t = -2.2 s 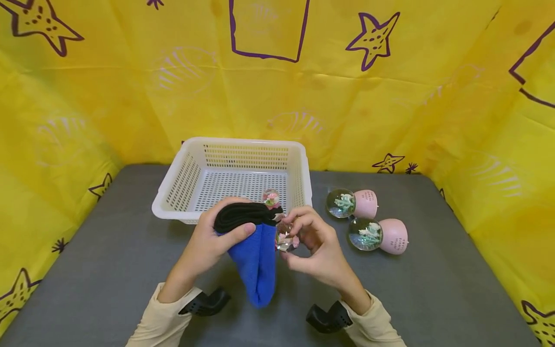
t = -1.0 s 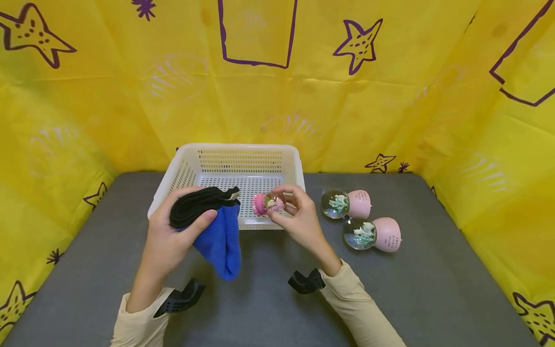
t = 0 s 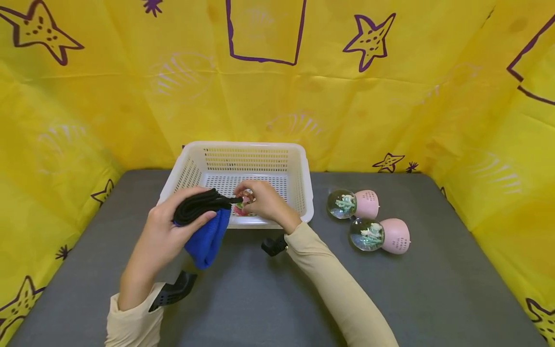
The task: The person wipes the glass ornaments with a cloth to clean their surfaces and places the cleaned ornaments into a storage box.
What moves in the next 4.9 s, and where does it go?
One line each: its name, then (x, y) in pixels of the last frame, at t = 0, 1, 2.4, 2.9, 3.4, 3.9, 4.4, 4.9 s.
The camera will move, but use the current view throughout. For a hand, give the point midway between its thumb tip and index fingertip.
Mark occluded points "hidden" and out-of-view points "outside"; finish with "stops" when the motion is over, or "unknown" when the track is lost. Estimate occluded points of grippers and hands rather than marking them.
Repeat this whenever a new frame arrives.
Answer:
blue cloth with black trim: (205, 222) (207, 225) (213, 229) (216, 231) (218, 233) (222, 234) (224, 235) (227, 234)
left hand: (207, 204) (210, 205) (213, 205) (214, 206) (218, 207) (222, 209) (225, 209) (227, 209)
right hand: (234, 204) (239, 198) (304, 212) (340, 219) (367, 227) (379, 236) (381, 234) (374, 234)

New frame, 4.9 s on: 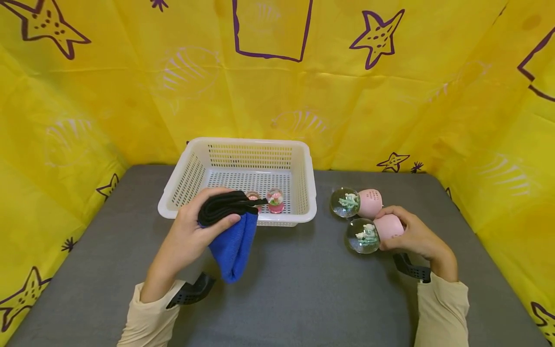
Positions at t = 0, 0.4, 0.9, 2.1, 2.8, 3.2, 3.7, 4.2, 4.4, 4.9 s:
blue cloth with black trim: (231, 230) (236, 228) (248, 229) (262, 233) (253, 236) (258, 232) (263, 236) (254, 243) (251, 245) (268, 230)
large snow globe with light pink base: (375, 232) (351, 228) (319, 229) (302, 221) (302, 230) (304, 227) (311, 223) (307, 235) (302, 242) (307, 222)
left hand: (231, 205) (234, 204) (245, 205) (272, 224) (254, 206) (265, 214) (266, 232) (257, 215) (257, 215) (269, 222)
right hand: (377, 233) (354, 231) (324, 232) (302, 222) (303, 230) (305, 226) (307, 221) (306, 232) (304, 237) (306, 223)

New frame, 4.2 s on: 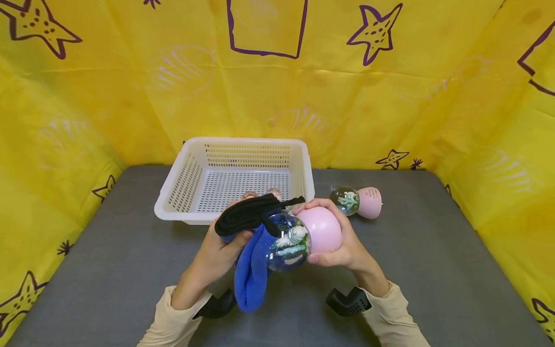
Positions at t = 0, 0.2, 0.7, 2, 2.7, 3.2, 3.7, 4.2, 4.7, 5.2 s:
blue cloth with black trim: (251, 245) (249, 246) (265, 232) (270, 238) (268, 246) (250, 253) (254, 252) (251, 242) (251, 240) (263, 239)
large snow globe with light pink base: (305, 237) (299, 245) (305, 223) (301, 230) (298, 239) (298, 257) (299, 241) (297, 234) (294, 240) (296, 236)
left hand: (254, 216) (254, 216) (266, 223) (275, 232) (276, 233) (263, 220) (264, 226) (256, 211) (257, 224) (268, 232)
right hand: (304, 233) (302, 238) (304, 223) (301, 230) (294, 241) (298, 254) (303, 233) (297, 227) (297, 236) (297, 234)

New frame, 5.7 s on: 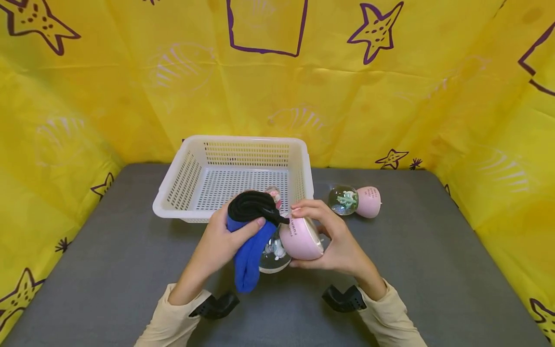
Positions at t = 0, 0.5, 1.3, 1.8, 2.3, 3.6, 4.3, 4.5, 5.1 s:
blue cloth with black trim: (251, 235) (253, 244) (260, 230) (262, 234) (254, 238) (259, 246) (259, 239) (262, 234) (256, 246)
large snow globe with light pink base: (289, 244) (297, 236) (299, 218) (300, 225) (296, 235) (298, 244) (296, 228) (299, 223) (296, 244)
left hand: (259, 212) (260, 212) (267, 215) (271, 223) (262, 212) (271, 218) (268, 210) (270, 215) (267, 218)
right hand: (290, 242) (303, 236) (302, 214) (303, 217) (300, 231) (297, 231) (297, 222) (299, 218) (300, 234)

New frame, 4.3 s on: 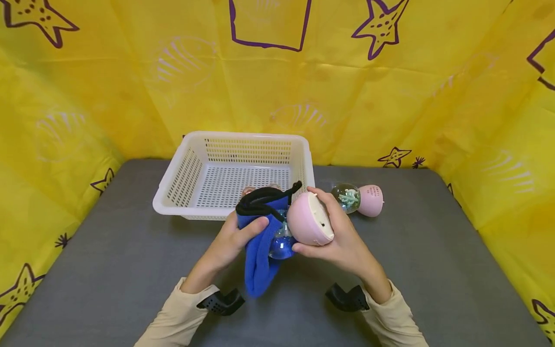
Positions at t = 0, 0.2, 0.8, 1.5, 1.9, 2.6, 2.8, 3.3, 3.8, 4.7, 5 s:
blue cloth with black trim: (260, 237) (263, 233) (257, 245) (253, 249) (255, 238) (252, 241) (248, 251) (251, 246) (254, 235) (254, 244) (254, 231)
large snow globe with light pink base: (298, 227) (301, 221) (298, 243) (297, 236) (296, 229) (294, 241) (295, 239) (296, 234) (295, 225) (301, 230) (304, 218)
left hand: (269, 208) (271, 213) (269, 217) (265, 215) (265, 206) (264, 209) (260, 220) (260, 214) (261, 214) (263, 225) (271, 229)
right hand: (299, 220) (301, 216) (302, 233) (308, 227) (301, 221) (298, 235) (303, 234) (304, 228) (301, 217) (315, 225) (315, 208)

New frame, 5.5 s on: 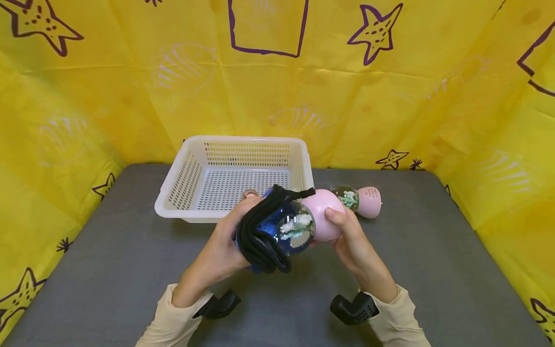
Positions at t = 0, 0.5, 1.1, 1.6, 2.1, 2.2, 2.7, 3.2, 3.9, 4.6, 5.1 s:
blue cloth with black trim: (260, 232) (263, 243) (265, 235) (262, 238) (246, 212) (240, 206) (257, 217) (260, 221) (233, 213) (243, 228) (257, 244)
large snow globe with light pink base: (309, 222) (309, 226) (305, 215) (306, 219) (309, 222) (305, 223) (300, 223) (298, 218) (300, 219) (292, 239) (296, 241)
left hand: (266, 228) (276, 234) (273, 229) (268, 220) (237, 200) (233, 198) (258, 212) (261, 215) (239, 203) (250, 212) (267, 235)
right hand: (316, 205) (318, 204) (311, 199) (302, 212) (307, 212) (302, 214) (301, 219) (296, 221) (305, 213) (294, 229) (296, 228)

